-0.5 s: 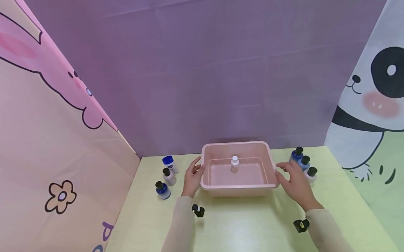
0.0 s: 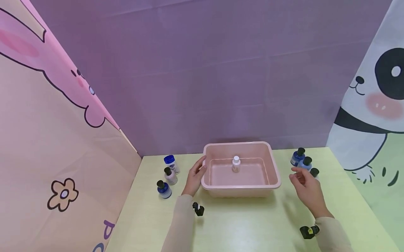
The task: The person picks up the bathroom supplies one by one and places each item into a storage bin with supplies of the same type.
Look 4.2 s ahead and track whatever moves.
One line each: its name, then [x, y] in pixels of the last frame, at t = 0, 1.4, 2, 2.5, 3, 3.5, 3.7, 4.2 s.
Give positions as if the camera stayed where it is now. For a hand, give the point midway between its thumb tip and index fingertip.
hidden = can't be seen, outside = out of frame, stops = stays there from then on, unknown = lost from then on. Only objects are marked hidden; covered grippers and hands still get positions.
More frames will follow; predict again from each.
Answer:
right hand: [283, 170] [306, 169] stops

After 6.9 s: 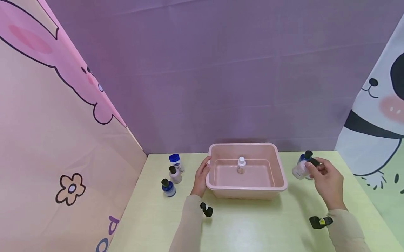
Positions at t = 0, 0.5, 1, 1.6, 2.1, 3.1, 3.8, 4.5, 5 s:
pale pink bottle with black cap: [303, 169] [301, 166] [298, 164] [293, 161] [288, 160] [282, 157] [277, 156] [273, 155] [269, 153]
right hand: [302, 160] [299, 158] [297, 156] [293, 155] [288, 153] [281, 150] [275, 149] [268, 147] [264, 144]

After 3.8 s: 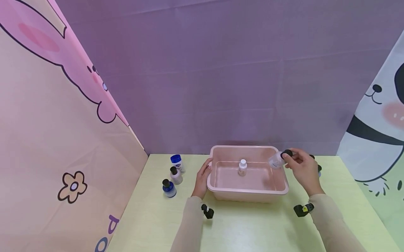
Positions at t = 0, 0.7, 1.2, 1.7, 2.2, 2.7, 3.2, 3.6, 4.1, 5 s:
pale pink bottle with black cap: [279, 159] [275, 158] [271, 156] [268, 153] [266, 153] [264, 154] [263, 155] [263, 157] [262, 160] [264, 163]
right hand: [277, 152] [270, 150] [266, 147] [262, 145] [261, 145] [258, 145] [257, 147] [256, 149] [256, 151] [256, 157]

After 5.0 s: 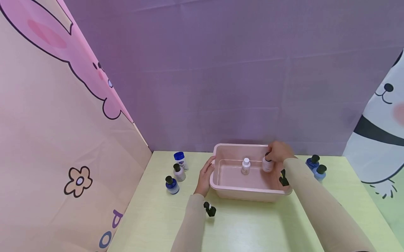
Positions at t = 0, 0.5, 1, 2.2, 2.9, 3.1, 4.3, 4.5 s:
right hand: [260, 156] [260, 158] [261, 160] [261, 162] [260, 161] [260, 161] [266, 159] [269, 160]

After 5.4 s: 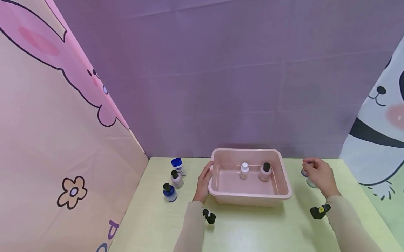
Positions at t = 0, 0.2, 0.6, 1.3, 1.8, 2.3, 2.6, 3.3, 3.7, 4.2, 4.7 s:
right hand: [295, 160] [298, 161] [308, 164] [312, 168] [312, 169] [311, 169] [311, 169] [310, 169] [310, 168] [307, 166] [306, 164]

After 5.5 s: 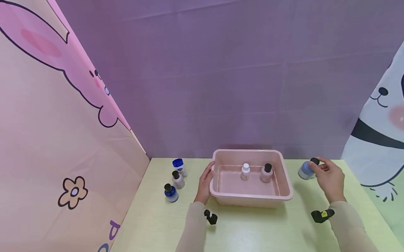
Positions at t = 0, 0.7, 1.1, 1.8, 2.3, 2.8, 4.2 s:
light blue bottle with black cap: [307, 169] [305, 166] [303, 164] [302, 160] [297, 158] [292, 156] [285, 153]
right hand: [304, 159] [301, 156] [300, 153] [298, 150] [291, 148] [287, 147] [279, 143]

